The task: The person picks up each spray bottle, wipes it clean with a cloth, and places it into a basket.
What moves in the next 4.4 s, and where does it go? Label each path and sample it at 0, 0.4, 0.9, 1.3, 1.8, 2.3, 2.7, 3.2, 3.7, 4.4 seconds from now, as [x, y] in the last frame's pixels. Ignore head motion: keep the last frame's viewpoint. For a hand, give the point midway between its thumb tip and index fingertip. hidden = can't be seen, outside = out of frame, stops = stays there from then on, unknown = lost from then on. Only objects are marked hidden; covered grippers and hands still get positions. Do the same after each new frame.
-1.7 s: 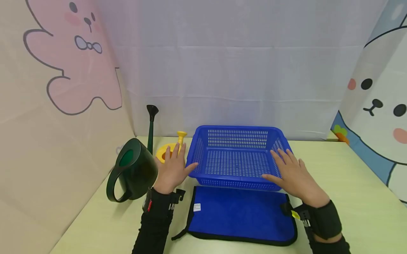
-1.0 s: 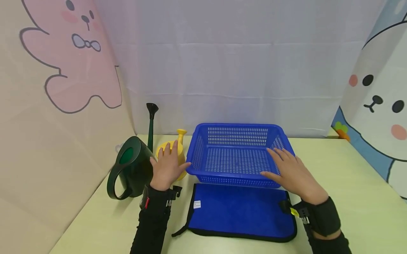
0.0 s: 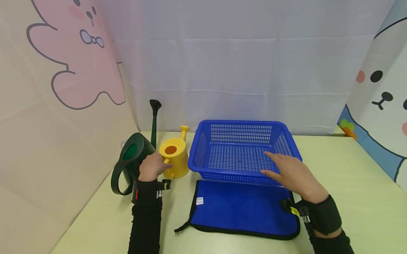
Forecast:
yellow watering can: [176, 158] [177, 156] [177, 151] [173, 142] [166, 131] [179, 138] [188, 141] [188, 144] [167, 144] [215, 141]
blue cloth with black trim: [244, 209] [244, 209] [244, 209] [244, 209] [244, 209] [244, 209] [238, 206] [236, 202] [245, 191] [249, 165]
left hand: [167, 163] [167, 163] [168, 151] [160, 143] [148, 138] [164, 139] [176, 141] [175, 141] [175, 142] [203, 144]
right hand: [263, 162] [264, 162] [264, 162] [264, 161] [255, 169] [245, 200] [244, 209] [246, 198] [262, 180] [258, 150]

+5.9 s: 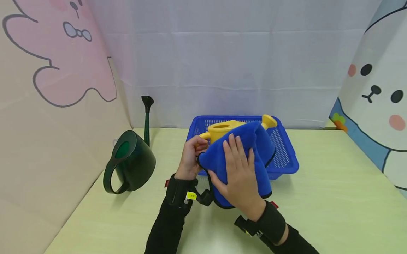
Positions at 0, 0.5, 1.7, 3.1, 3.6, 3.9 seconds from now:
blue cloth with black trim: [239, 159] [243, 159] [242, 159] [248, 159] [243, 162] [241, 162]
right hand: [218, 159] [243, 143] [239, 146] [249, 144] [239, 152] [233, 157]

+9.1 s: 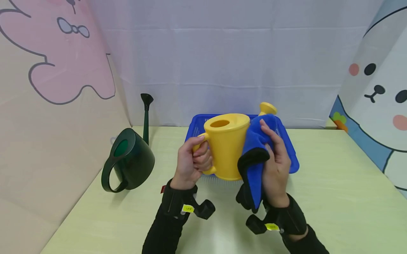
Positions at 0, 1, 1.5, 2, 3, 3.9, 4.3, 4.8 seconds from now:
yellow watering can: [226, 145] [222, 136] [223, 145] [224, 136] [220, 141] [220, 135] stops
blue cloth with black trim: [256, 159] [242, 162] [249, 161] [239, 163] [243, 162] [237, 160] [242, 161] [239, 163]
right hand: [264, 136] [233, 156] [259, 137] [238, 149] [245, 143] [232, 154] [242, 146] [220, 162]

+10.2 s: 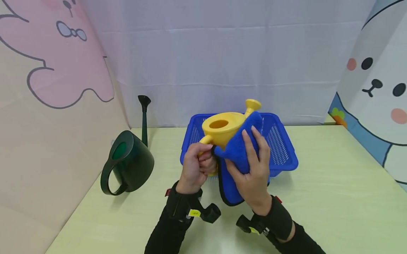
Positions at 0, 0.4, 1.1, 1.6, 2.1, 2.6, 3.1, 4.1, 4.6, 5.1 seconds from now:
yellow watering can: [221, 135] [225, 145] [221, 136] [225, 146] [220, 137] [223, 146] [219, 138] [218, 144] [217, 137] [218, 144]
blue cloth with black trim: [240, 156] [250, 156] [241, 156] [250, 158] [240, 158] [248, 158] [239, 161] [243, 160] [238, 164] [242, 163]
left hand: [203, 152] [204, 154] [203, 153] [204, 155] [202, 154] [203, 156] [201, 154] [196, 155] stops
right hand: [235, 147] [253, 134] [234, 148] [252, 134] [231, 151] [252, 134] [232, 150] [245, 140] [223, 158] [245, 140]

